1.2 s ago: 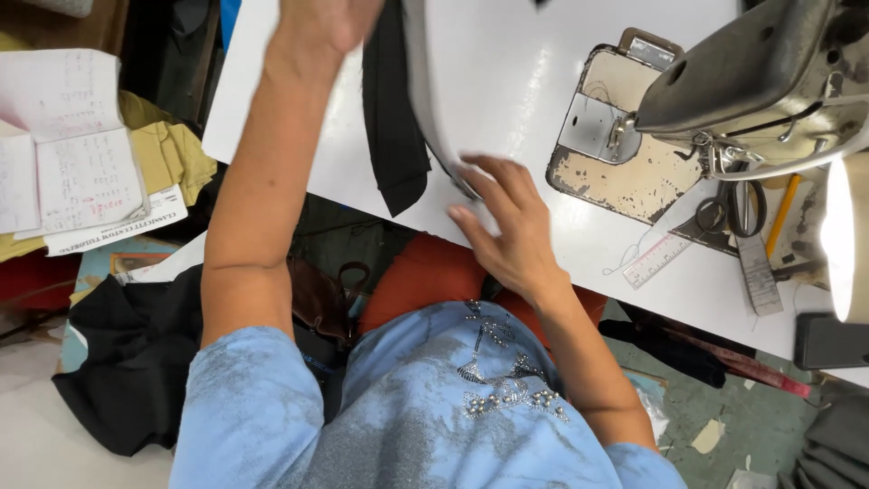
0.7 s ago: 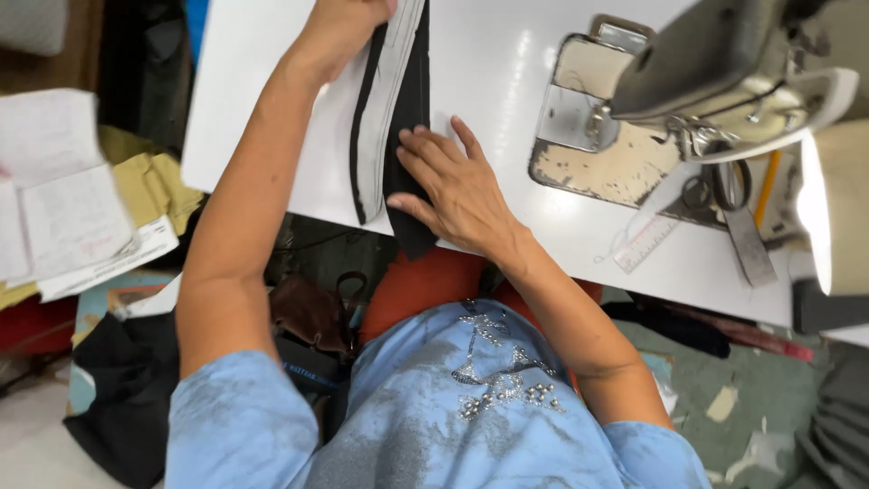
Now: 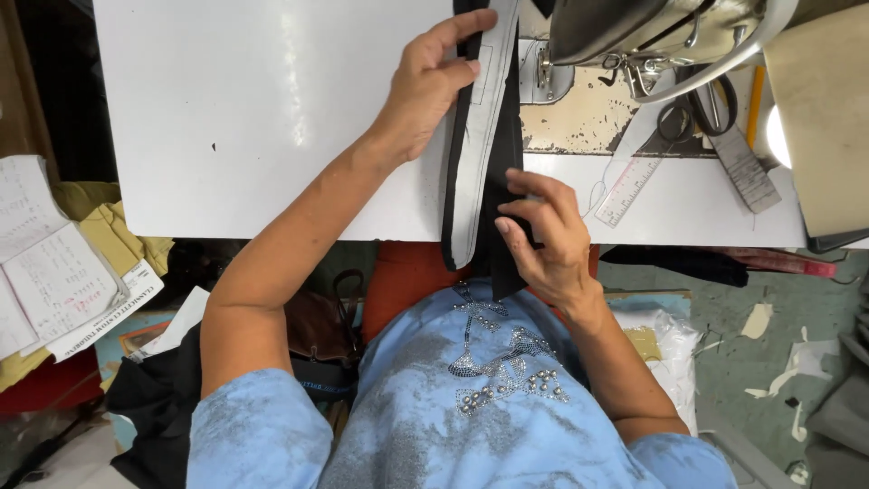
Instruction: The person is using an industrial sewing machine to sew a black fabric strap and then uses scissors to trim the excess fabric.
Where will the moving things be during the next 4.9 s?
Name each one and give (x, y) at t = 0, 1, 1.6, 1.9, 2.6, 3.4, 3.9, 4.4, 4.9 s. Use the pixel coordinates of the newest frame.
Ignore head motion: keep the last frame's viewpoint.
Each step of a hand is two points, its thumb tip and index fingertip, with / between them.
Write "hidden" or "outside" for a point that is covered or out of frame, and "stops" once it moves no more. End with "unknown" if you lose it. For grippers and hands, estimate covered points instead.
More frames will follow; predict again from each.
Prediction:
black fabric strip with white interfacing: (485, 102) (509, 115) (514, 113) (515, 112) (514, 113) (513, 112) (516, 115) (517, 97) (513, 96)
plain black fabric strip: (508, 136) (482, 127) (486, 126) (487, 124) (485, 129) (490, 151) (485, 67) (490, 60) (481, 67)
left hand: (478, 66)/(496, 17) (497, 89)/(517, 72) (502, 91)/(520, 74) (499, 91)/(521, 73) (497, 96)/(516, 76) (520, 92)/(520, 72) (501, 114)/(511, 111) (496, 117)/(534, 108) (496, 116)/(526, 112)
right hand: (504, 219)/(503, 209) (521, 199)/(510, 194) (530, 190)/(519, 182) (534, 190)/(523, 180) (529, 193)/(520, 181) (531, 194)/(520, 180) (526, 184)/(521, 184) (524, 178)/(513, 175) (540, 138)/(532, 129)

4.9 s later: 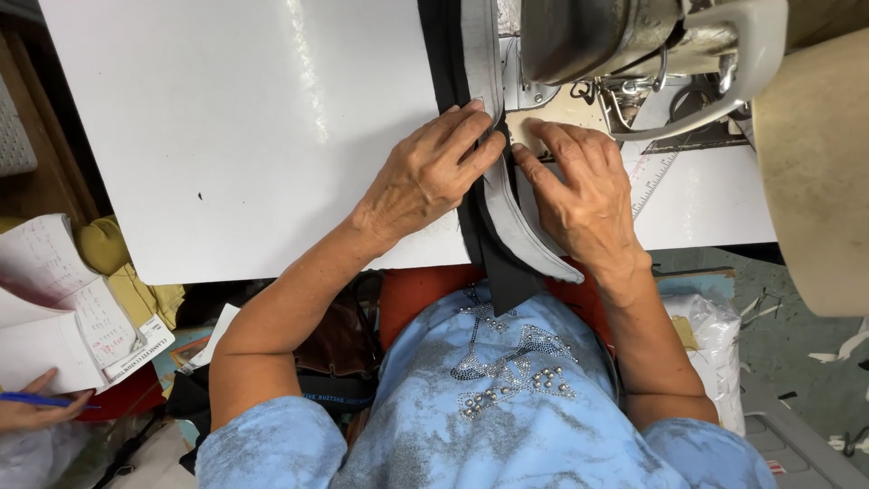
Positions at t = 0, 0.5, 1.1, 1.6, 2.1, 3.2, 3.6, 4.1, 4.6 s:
left hand: (475, 134)/(508, 127) (475, 137)/(506, 128) (476, 138)/(503, 132) (481, 139)/(500, 136) (482, 136)/(496, 136) (489, 145)/(486, 140) (488, 146)/(502, 133) (484, 154)/(497, 141) (476, 136)/(496, 135)

